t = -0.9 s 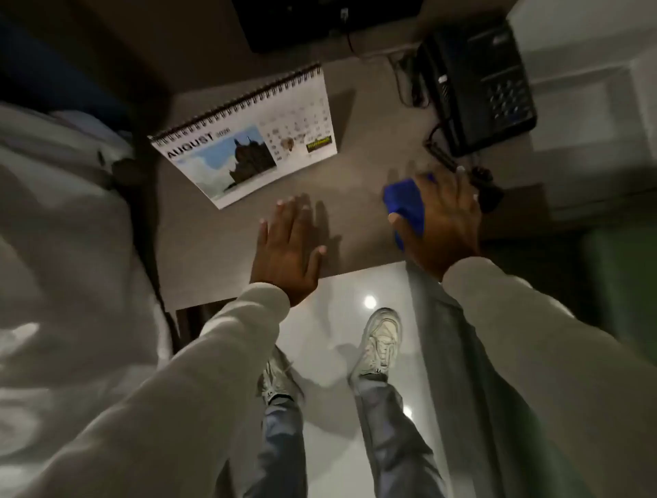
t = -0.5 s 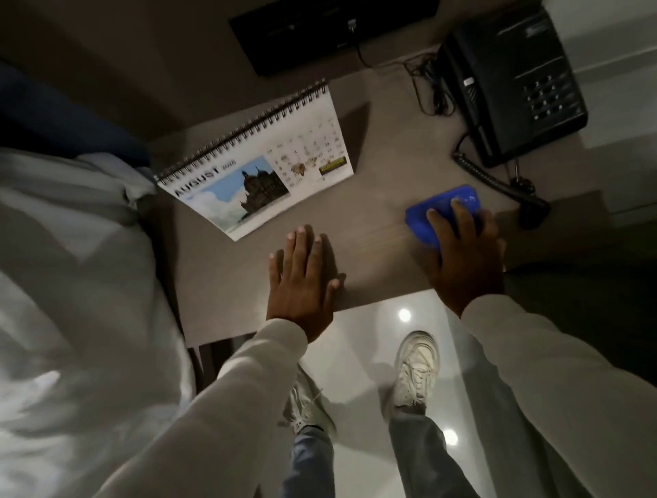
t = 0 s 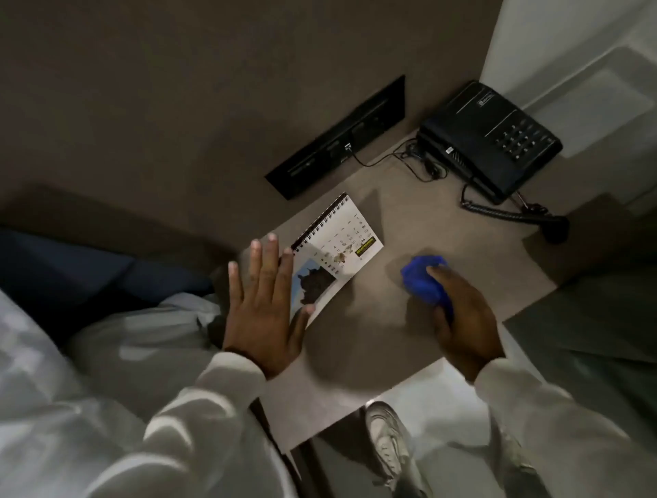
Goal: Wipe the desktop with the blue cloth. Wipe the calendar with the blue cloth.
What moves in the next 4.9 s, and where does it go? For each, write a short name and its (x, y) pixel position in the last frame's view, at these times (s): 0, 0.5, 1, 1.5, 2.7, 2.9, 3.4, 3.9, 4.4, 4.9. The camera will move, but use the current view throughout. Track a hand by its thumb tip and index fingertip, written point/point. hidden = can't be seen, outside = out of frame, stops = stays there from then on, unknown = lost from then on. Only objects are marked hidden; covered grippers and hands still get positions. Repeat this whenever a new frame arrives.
blue cloth: (430, 282) (348, 290) (313, 271) (308, 262) (337, 219) (334, 247) (333, 252) (330, 255) (338, 251) (333, 303)
left hand: (311, 301)/(288, 250) (320, 278)/(315, 212) (317, 281)/(316, 213) (302, 264)/(302, 199) (304, 267)/(306, 200) (305, 267)/(306, 200) (304, 267)/(307, 201) (306, 270)/(308, 202) (313, 274)/(312, 207) (313, 273)/(313, 209)
right hand: (438, 309)/(434, 272) (344, 299)/(361, 271) (294, 286)/(319, 261) (289, 272)/(312, 249) (323, 229)/(343, 208) (319, 252)/(339, 233) (319, 256)/(343, 239) (316, 260)/(341, 241) (325, 255)/(349, 240) (327, 314)/(332, 283)

